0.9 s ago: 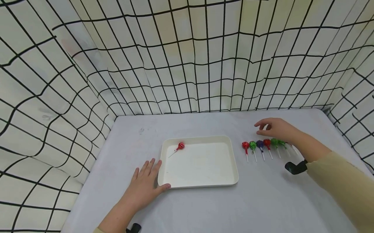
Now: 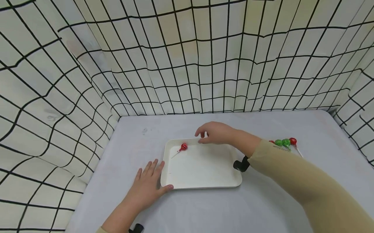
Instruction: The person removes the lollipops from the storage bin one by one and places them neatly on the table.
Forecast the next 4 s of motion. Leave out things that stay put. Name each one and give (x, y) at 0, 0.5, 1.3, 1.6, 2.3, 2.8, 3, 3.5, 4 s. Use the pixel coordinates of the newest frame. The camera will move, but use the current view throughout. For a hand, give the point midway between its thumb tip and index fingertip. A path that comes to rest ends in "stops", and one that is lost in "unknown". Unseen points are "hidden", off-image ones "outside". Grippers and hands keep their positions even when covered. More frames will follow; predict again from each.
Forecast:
red lollipop: (183, 147) (183, 147) (185, 150) (187, 152) (188, 151) (188, 152) (188, 153) (189, 150) (193, 146)
right hand: (191, 140) (179, 147) (180, 152) (179, 153) (181, 153) (180, 153) (180, 154) (182, 151) (185, 146)

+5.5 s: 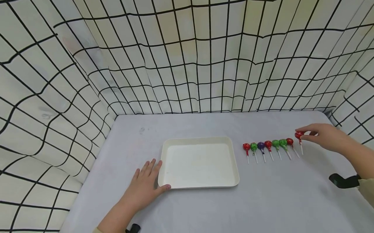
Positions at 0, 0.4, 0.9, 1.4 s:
red lollipop: (299, 136) (306, 139) (298, 142) (296, 142)
right hand: (289, 135) (297, 138) (288, 141) (287, 139)

